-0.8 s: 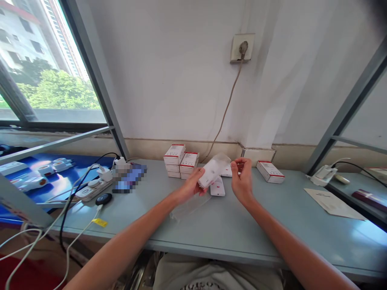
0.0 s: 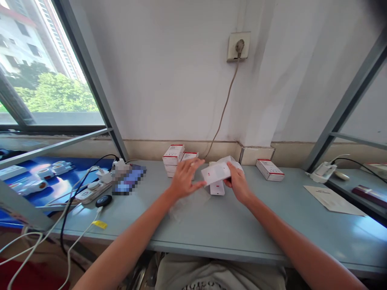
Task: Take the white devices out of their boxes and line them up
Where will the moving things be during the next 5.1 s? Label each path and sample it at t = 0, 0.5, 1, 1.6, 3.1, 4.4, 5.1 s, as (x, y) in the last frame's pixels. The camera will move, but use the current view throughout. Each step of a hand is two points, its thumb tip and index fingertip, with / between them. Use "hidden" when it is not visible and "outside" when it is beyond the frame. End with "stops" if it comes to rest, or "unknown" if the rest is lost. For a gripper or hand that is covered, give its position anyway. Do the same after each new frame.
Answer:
white device: (216, 173) (224, 167) (233, 164) (226, 166) hidden hidden hidden
clear plastic bag: (220, 170) (227, 165) (235, 162) (231, 161) hidden hidden hidden
red and white box: (174, 154) (175, 150) (203, 168) (208, 172) (210, 190) (215, 162) (255, 166)
left hand: (207, 183)/(205, 162) (179, 156)/(167, 149) (193, 174)/(198, 158) (204, 180)/(205, 162) (217, 187)/(210, 167) (209, 177)/(201, 162) (205, 180)/(202, 183)
right hand: (227, 160)/(227, 176) (236, 157)/(232, 168) (242, 155)/(240, 166) (234, 160)/(234, 162) (225, 168)/(224, 170) (218, 176)/(216, 160) (251, 168)/(256, 165)

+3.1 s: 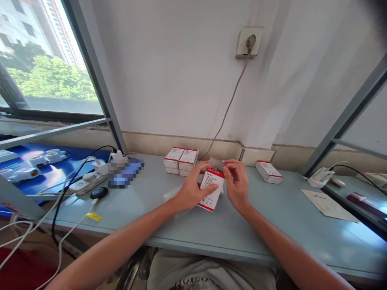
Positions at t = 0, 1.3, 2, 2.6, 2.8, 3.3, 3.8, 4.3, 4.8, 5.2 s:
red and white box: (211, 189) (217, 161) (254, 168) (257, 170) stops
white device: (217, 186) (217, 186) (217, 186) (217, 186) (218, 188) (223, 176) (220, 175) (223, 174) (219, 174) (218, 173)
clear plastic bag: (175, 200) (175, 200) (175, 200) (190, 198) (195, 186) (199, 193) (200, 190) stops
left hand: (217, 186)/(211, 166) (209, 176)/(202, 160) (204, 179)/(201, 181) (200, 182)/(198, 186) (202, 174)/(200, 177) (209, 184)/(201, 185) (208, 177)/(202, 180) (207, 179)/(202, 179) (208, 178)/(206, 178) (211, 184)/(215, 171)
right hand: (226, 168)/(225, 170) (218, 175)/(218, 159) (251, 170)/(256, 166) (214, 183)/(210, 173) (214, 188)/(212, 175) (216, 178)/(224, 167) (213, 176)/(222, 165) (217, 179)/(222, 164) (215, 170)/(225, 165) (219, 166)/(221, 167)

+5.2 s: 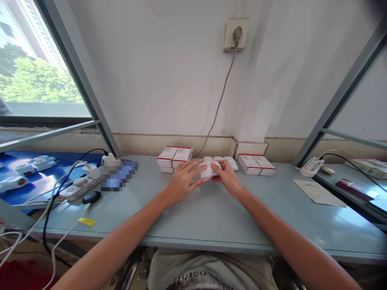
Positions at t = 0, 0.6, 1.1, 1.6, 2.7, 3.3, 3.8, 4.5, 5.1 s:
white device: (210, 169) (212, 166) (208, 169) (210, 167) (213, 169) (217, 167) (220, 177) (219, 183) (216, 186)
left hand: (205, 180)/(208, 167) (204, 178)/(202, 163) (200, 169)/(200, 161) (203, 174)/(198, 168) (203, 174)/(197, 162) (203, 178)/(204, 166) (199, 187)/(205, 181) (191, 177)/(196, 177) (197, 181)/(205, 179)
right hand: (212, 162)/(215, 163) (214, 161)/(219, 156) (209, 167)/(214, 156) (212, 166)/(214, 155) (212, 166)/(216, 156) (217, 162)/(221, 156) (218, 169)/(221, 167) (214, 175)/(215, 176) (211, 176)/(215, 176)

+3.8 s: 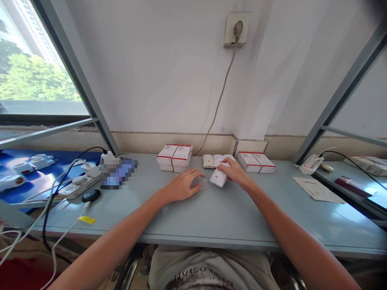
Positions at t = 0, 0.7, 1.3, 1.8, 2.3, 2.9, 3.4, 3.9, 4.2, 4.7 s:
white device: (220, 175) (219, 181) (216, 184) (213, 181) (212, 171) (211, 172) (215, 182) (213, 187) stops
left hand: (199, 185)/(205, 179) (191, 175)/(196, 175) (197, 180)/(205, 177) (197, 174)/(198, 176) (201, 175)/(201, 172) (203, 173)/(197, 172) (197, 167)/(193, 169) (198, 169)/(194, 171) (202, 175)/(197, 176) (205, 180)/(200, 173)
right hand: (218, 167)/(221, 165) (214, 173)/(215, 174) (211, 174)/(215, 174) (210, 171)/(214, 169) (212, 166)/(215, 161) (211, 168)/(214, 161) (214, 173)/(217, 172) (212, 179)/(213, 181) (208, 169)/(204, 168) (208, 174)/(207, 176)

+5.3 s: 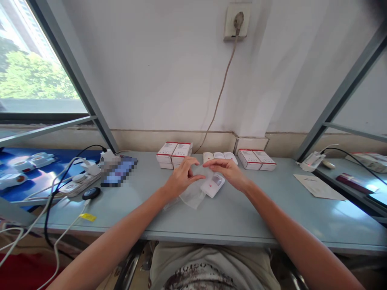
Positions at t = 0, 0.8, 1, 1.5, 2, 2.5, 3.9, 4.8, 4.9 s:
white device: (213, 185) (213, 185) (213, 185) (213, 185) (214, 184) (219, 162) (202, 161) (203, 173) (202, 174)
clear plastic bag: (196, 188) (203, 169) (203, 165) (203, 165) (199, 169) (199, 170) (196, 176) (201, 181) (200, 180)
left hand: (204, 178)/(198, 166) (201, 169)/(200, 165) (199, 166)/(198, 167) (197, 164)/(195, 165) (198, 167)/(197, 165) (197, 167)/(196, 165) (198, 159)/(205, 164) (199, 161)/(212, 174) (199, 162)/(210, 175)
right hand: (210, 166)/(204, 166) (212, 164)/(205, 157) (214, 159)/(212, 151) (215, 159)/(212, 157) (217, 193)/(211, 180) (221, 168)/(217, 156) (212, 157)/(211, 155) (215, 156)/(215, 162) (214, 155)/(215, 162)

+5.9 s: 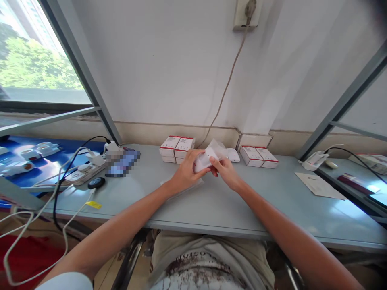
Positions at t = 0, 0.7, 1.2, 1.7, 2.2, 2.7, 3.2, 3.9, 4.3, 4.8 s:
white device: (205, 160) (214, 158) (219, 153) (221, 153) (221, 152) (225, 149) (228, 151) hidden hidden hidden
clear plastic bag: (211, 155) (219, 154) (223, 152) (225, 151) (224, 151) (229, 148) (233, 148) hidden hidden hidden
red and white box: (184, 147) (184, 147) (184, 147) (184, 147) (188, 144) (196, 143) (205, 156) (205, 153) (207, 169) (207, 175)
left hand: (210, 169)/(206, 152) (204, 164)/(204, 151) (190, 155)/(186, 142) (190, 156)/(188, 148) (191, 158)/(189, 148) (189, 157)/(196, 145) (193, 166)/(200, 147) (209, 170)/(195, 151) (210, 167)/(203, 150) (209, 166)/(204, 151)
right hand: (210, 157)/(209, 166) (227, 146)/(221, 161) (233, 145)/(226, 156) (234, 145)/(228, 155) (234, 144)/(227, 155) (240, 142)/(233, 151) (242, 142)/(238, 154) (219, 152)/(225, 149) (219, 157)/(211, 153) (218, 153)/(222, 149)

